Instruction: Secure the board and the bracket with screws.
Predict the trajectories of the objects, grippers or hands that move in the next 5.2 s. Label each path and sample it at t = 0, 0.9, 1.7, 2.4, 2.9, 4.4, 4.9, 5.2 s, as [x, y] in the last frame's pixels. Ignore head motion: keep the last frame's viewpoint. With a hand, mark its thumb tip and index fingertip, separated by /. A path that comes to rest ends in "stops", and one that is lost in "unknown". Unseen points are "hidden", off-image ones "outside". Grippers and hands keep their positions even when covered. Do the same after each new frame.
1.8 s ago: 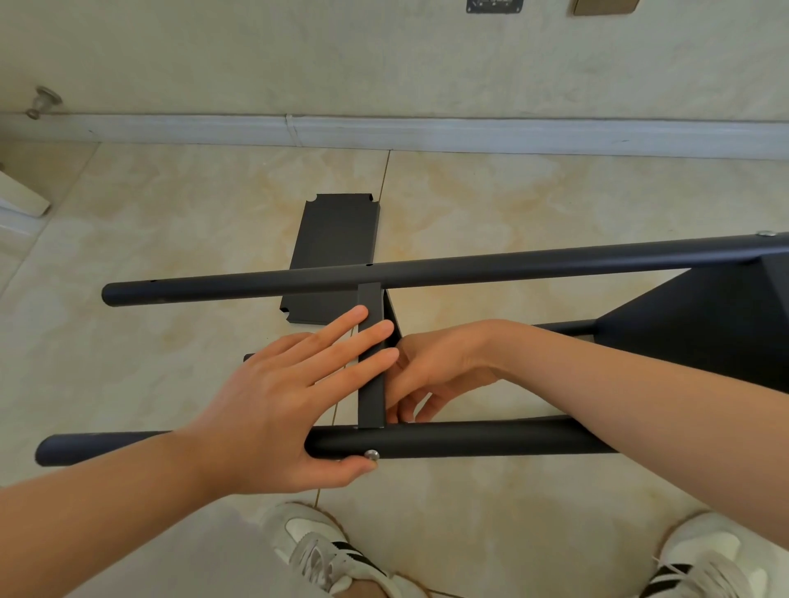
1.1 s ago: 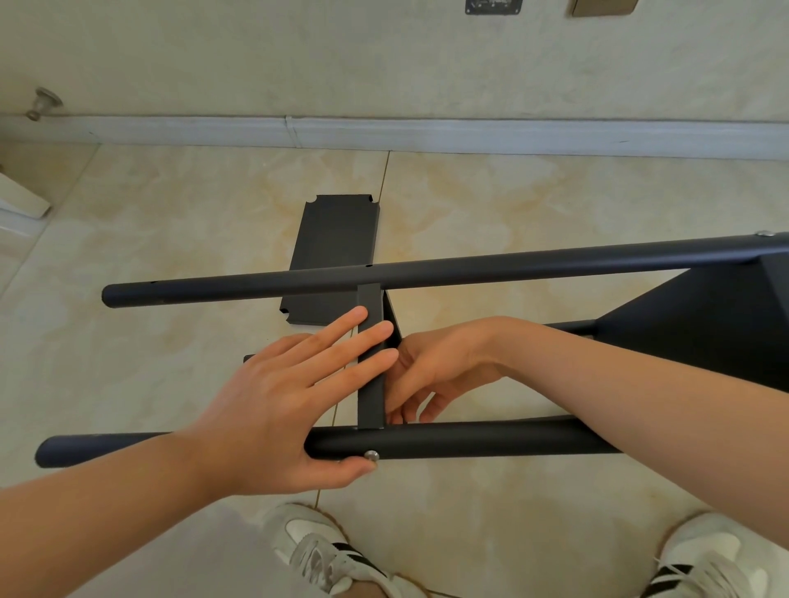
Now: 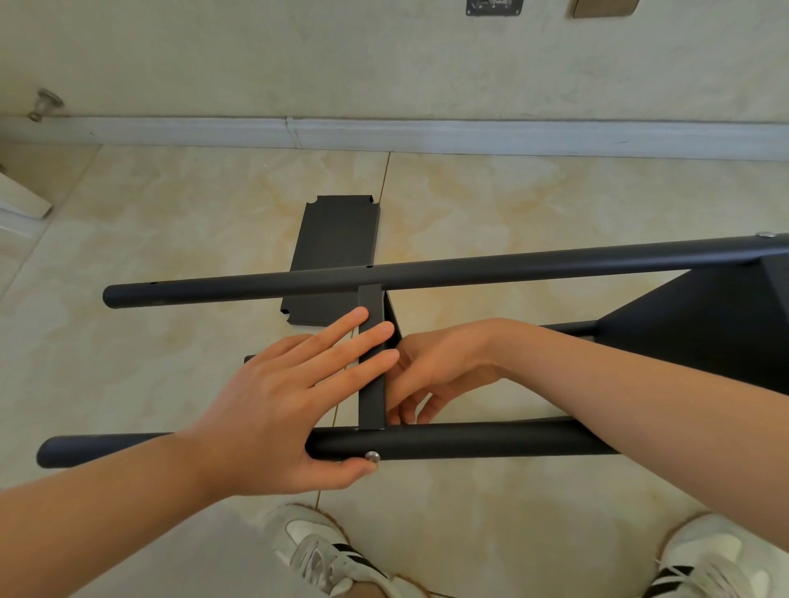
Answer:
black metal shelf rack: [456, 353] [456, 352] [457, 370] [451, 389] [452, 385] [425, 330] [532, 333] [633, 347]
left hand: [379, 455]/[391, 350] [378, 453]/[391, 349] [383, 443]/[386, 350] [316, 464]/[324, 453] [283, 405]/[275, 405] [243, 44]/[218, 29] [487, 63]/outside [582, 41]/outside
right hand: [376, 411]/[374, 422] [379, 410]/[367, 422] [408, 427]/[402, 422] [443, 444]/[411, 421] [445, 434]/[416, 420] [566, 110]/[544, 85] outside outside

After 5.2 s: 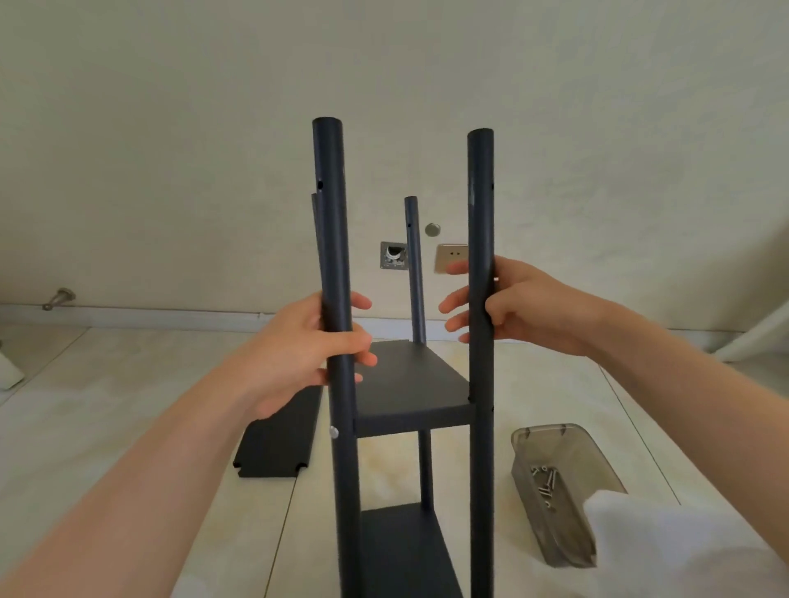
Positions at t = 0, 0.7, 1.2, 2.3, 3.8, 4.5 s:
black metal shelf rack: [404, 413] [418, 378] [416, 387] [407, 378] [402, 375] [403, 373]
translucent gray plastic bin: [567, 493] [567, 493] [567, 493] [567, 493] [571, 504] [493, 547]
left hand: [371, 336]/[373, 305] [381, 366]/[381, 332] [369, 386]/[356, 360] [456, 435]/[432, 380] [454, 434]/[425, 401] [455, 435]/[425, 400]
right hand: [486, 319]/[448, 278] [499, 356]/[484, 327] [487, 367]/[473, 337] [471, 364]/[465, 352] [529, 521]/[533, 526] [491, 556]/[490, 561]

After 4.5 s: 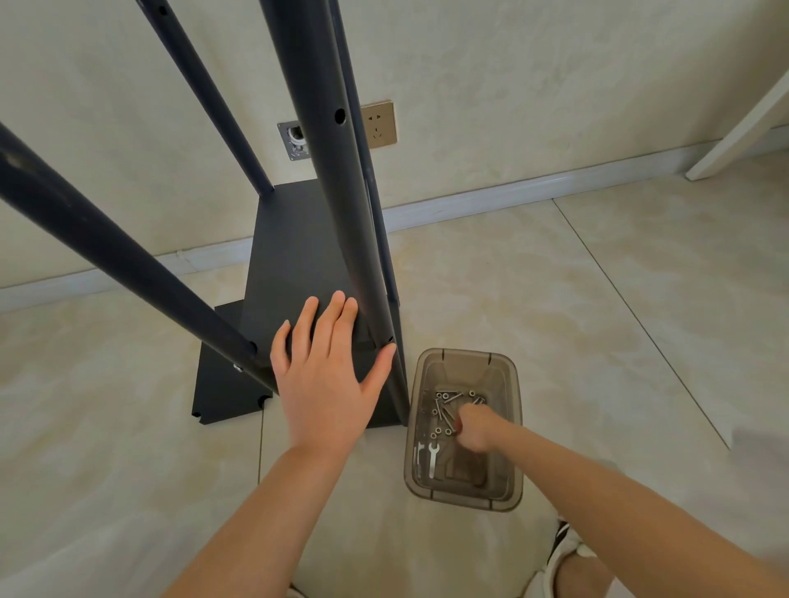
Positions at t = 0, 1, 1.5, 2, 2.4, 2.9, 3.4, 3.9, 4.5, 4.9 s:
translucent gray plastic bin: [464, 428] [505, 404] stops
left hand: [384, 340]/[347, 308] [384, 341]/[346, 314] [386, 340]/[346, 316] [387, 338]/[350, 305] [377, 348]/[352, 299] [347, 368]/[347, 360] [367, 344]/[374, 335] [376, 339]/[381, 331] stops
right hand: [465, 434]/[465, 438] [481, 412]/[472, 391] [483, 419]/[481, 413] [481, 392]/[481, 392] [422, 357]/[427, 361] [415, 357]/[414, 362] [422, 358]/[423, 358] [420, 352]/[421, 351] [408, 336]/[405, 335] [407, 338]/[404, 339]

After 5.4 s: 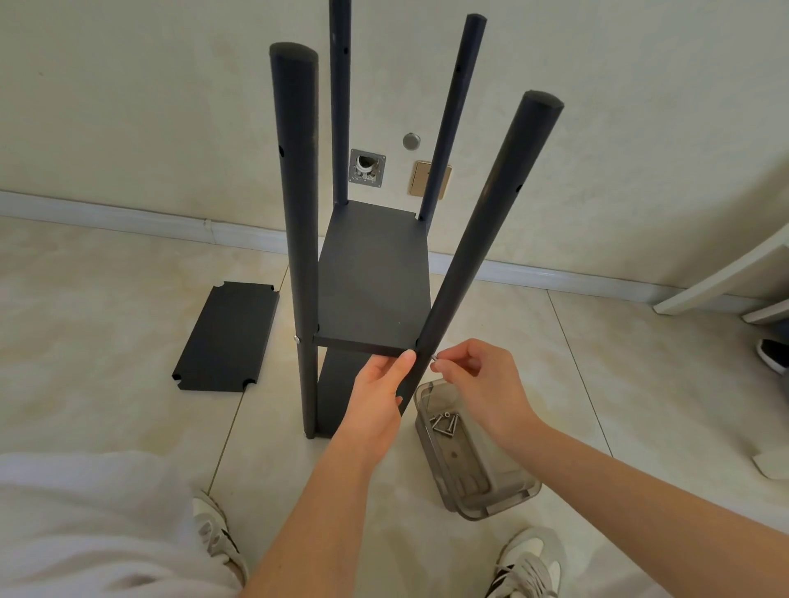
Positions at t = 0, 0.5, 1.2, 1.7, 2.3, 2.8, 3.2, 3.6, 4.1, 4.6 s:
left hand: [410, 353]/[419, 349] [409, 355]/[419, 349] [416, 350]/[421, 346] [415, 351]/[420, 342] [414, 348]/[421, 341] [397, 333]/[396, 342] [401, 359]/[397, 383] [439, 358]/[416, 326] [427, 355]/[409, 316] [430, 352]/[400, 309]
right hand: [436, 360]/[435, 358] [434, 356]/[438, 357] [446, 356]/[445, 352] [445, 355]/[443, 352] [435, 353]/[446, 344] [424, 350]/[426, 331] [424, 352]/[429, 339] [424, 350]/[419, 334] [416, 320]/[404, 327] [413, 327]/[407, 331]

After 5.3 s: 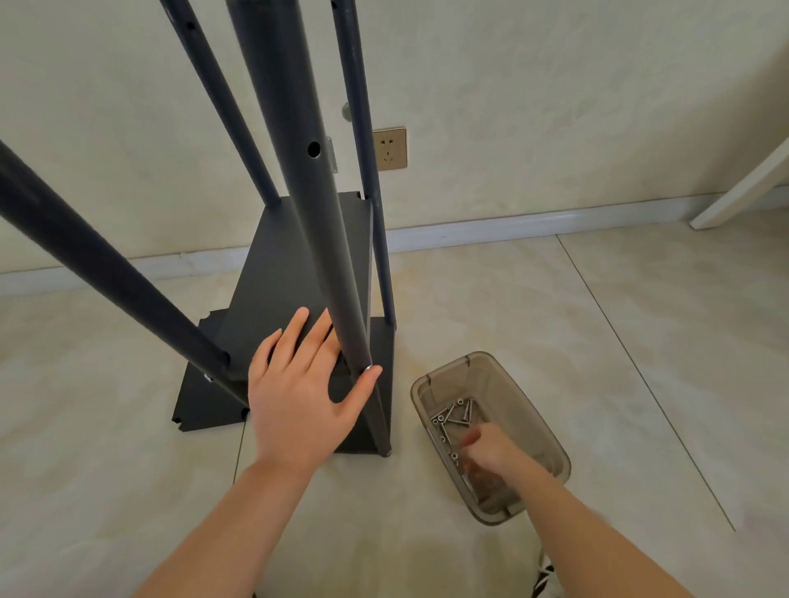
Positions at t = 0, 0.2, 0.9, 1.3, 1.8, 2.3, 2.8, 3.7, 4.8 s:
black metal shelf rack: [298, 302] [304, 294] [308, 287] [310, 287] [310, 285] [311, 284] [309, 291] [291, 303] [178, 392]
left hand: [368, 360]/[341, 330] [366, 362]/[338, 330] [368, 360]/[339, 322] [368, 360]/[340, 324] [368, 360]/[340, 326] [368, 359]/[340, 325] [373, 360]/[344, 328] [362, 367]/[342, 329] [148, 480]/[154, 438]
right hand: [467, 455]/[460, 451] [454, 453]/[441, 446] [447, 443]/[445, 436] [455, 442]/[456, 433] [473, 421]/[471, 416] [462, 389]/[464, 389] [487, 379]/[488, 379] [369, 358]/[363, 369] [308, 438]/[309, 446]

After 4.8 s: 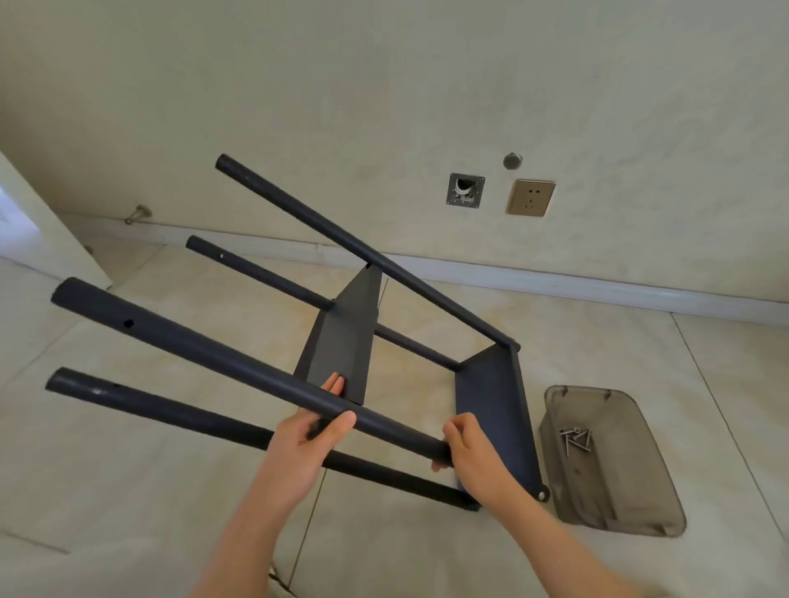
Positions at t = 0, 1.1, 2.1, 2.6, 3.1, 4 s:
black metal shelf rack: [364, 355] [390, 411] [404, 417] [410, 419] [408, 416] [409, 409]
left hand: [353, 414]/[348, 385] [350, 476]/[352, 476] [367, 480]/[353, 510] [374, 481]/[342, 432] [366, 504]/[385, 418] [369, 509]/[377, 415]
right hand: [446, 427]/[443, 434] [455, 458]/[450, 464] [466, 461]/[463, 468] [470, 469]/[468, 475] [461, 492]/[466, 497] [370, 469]/[365, 467]

